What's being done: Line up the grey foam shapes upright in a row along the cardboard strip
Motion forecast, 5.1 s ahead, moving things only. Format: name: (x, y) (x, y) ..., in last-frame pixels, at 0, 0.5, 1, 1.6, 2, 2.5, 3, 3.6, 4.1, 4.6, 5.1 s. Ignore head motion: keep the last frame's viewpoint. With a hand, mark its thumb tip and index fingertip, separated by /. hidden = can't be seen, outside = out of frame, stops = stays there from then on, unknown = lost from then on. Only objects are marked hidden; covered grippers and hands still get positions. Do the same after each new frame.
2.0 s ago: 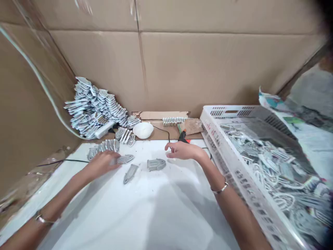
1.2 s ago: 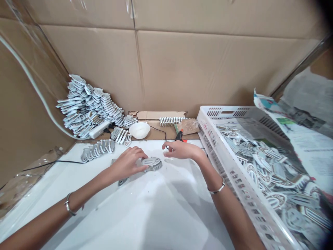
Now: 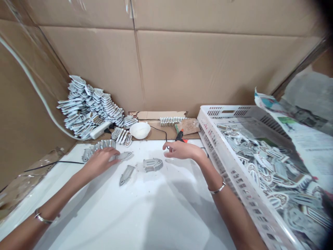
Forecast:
stack of grey foam shapes: (153, 165) (153, 165) (153, 165) (157, 164) (157, 164) (157, 164) (150, 151) (149, 148) (150, 151) (153, 129) (154, 120)
grey foam shape: (124, 156) (153, 160) (153, 161) hidden hidden hidden hidden hidden hidden hidden hidden
left hand: (122, 159)/(119, 156) (150, 165)/(149, 159) (149, 166)/(148, 159) (150, 168)/(156, 158) (150, 168)/(157, 156) (150, 167)/(156, 155) (147, 159)/(153, 142) (148, 155)/(154, 139) (148, 160)/(158, 143) (149, 138)/(151, 126) (152, 128)/(150, 118)
right hand: (166, 155)/(164, 151) (167, 153)/(165, 149) (167, 153)/(165, 149) (167, 153)/(165, 149) (167, 153)/(165, 149) (163, 153)/(161, 147) (159, 155)/(149, 140) (156, 151)/(143, 141) (153, 158)/(143, 143) (155, 138)/(150, 124) (156, 128)/(154, 119)

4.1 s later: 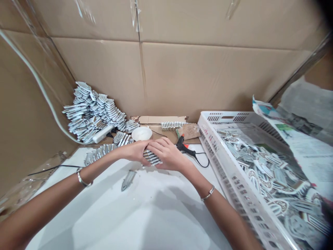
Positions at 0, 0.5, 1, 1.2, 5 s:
stack of grey foam shapes: (152, 156) (155, 135) (155, 125) (156, 124) (158, 125)
white bowl: (142, 133) (142, 133) (142, 133) (142, 133) (148, 141)
left hand: (151, 165)/(160, 148) (152, 143)/(153, 131) (154, 133)/(152, 123) (153, 132)/(153, 122) (158, 120)/(154, 125)
right hand: (155, 163)/(146, 148) (157, 144)/(153, 129) (157, 133)/(156, 124) (157, 132)/(156, 124) (159, 143)/(157, 146)

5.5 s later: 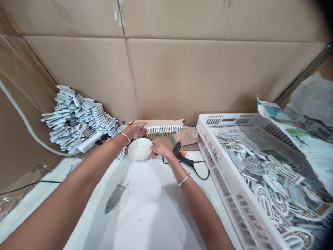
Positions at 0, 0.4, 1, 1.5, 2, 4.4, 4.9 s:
white bowl: (140, 149) (142, 144) (144, 147) (147, 167) stops
right hand: (153, 151)/(152, 154) (154, 148)/(150, 148) (154, 150)/(151, 148) (159, 163)/(156, 161) (143, 132)/(140, 133) (107, 120)/(111, 120) unknown

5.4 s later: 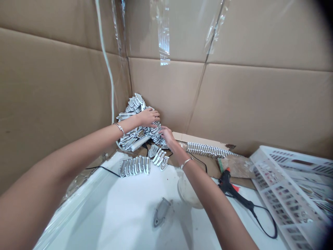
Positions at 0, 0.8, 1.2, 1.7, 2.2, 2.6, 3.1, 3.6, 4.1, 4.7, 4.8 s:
handful of grey foam shapes: hidden hidden hidden hidden hidden (159, 120) (161, 121) (155, 114) (147, 106) (134, 99) (134, 100)
left hand: (157, 128)/(158, 122) (161, 122)/(161, 120) (160, 124)/(161, 121) (161, 129)/(162, 126) (162, 133)/(163, 130) (164, 134)/(163, 130) (164, 126)/(166, 123) (157, 120)/(158, 114) (145, 108)/(146, 99) (132, 101)/(136, 95) (133, 102)/(136, 96)
right hand: (159, 132)/(159, 127) (162, 131)/(162, 130) (161, 125)/(161, 128) (169, 125)/(169, 125) (175, 133)/(174, 134) (169, 128)/(167, 129) (163, 120)/(163, 121) (156, 114)/(158, 113) (146, 105)/(146, 102) (133, 100)/(131, 93) (133, 102)/(132, 94)

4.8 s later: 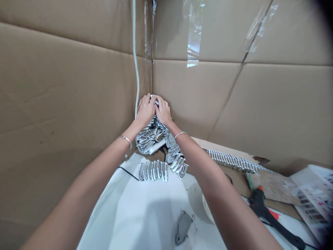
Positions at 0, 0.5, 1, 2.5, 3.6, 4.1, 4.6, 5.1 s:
left hand: (155, 105)/(158, 99) (152, 96)/(154, 97) (156, 102)/(160, 99) (171, 144)/(169, 147) (142, 168)/(137, 168) (157, 148)/(154, 145) (152, 154)/(151, 156) (148, 162)/(150, 163)
right hand: (155, 104)/(154, 96) (155, 95)/(152, 100) (154, 100)/(151, 103) (181, 143)/(179, 138) (163, 162)/(162, 158) (160, 134)/(167, 124) (165, 139)/(169, 130) (169, 150)/(164, 144)

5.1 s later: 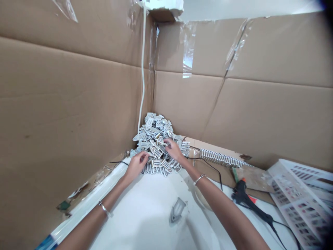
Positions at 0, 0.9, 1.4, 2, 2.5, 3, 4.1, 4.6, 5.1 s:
small bunch of grey foam shapes: hidden hidden hidden hidden hidden hidden (169, 157) (164, 163) (163, 165)
left hand: (149, 155)/(150, 157) (157, 175)/(163, 162) (156, 172)/(161, 163) (156, 169)/(158, 167) (179, 146)/(182, 144) (178, 151)/(179, 149) (172, 160)/(172, 160) (167, 165)/(168, 166) (167, 169)/(168, 165)
right hand: (167, 147)/(162, 142) (191, 143)/(189, 142) unknown

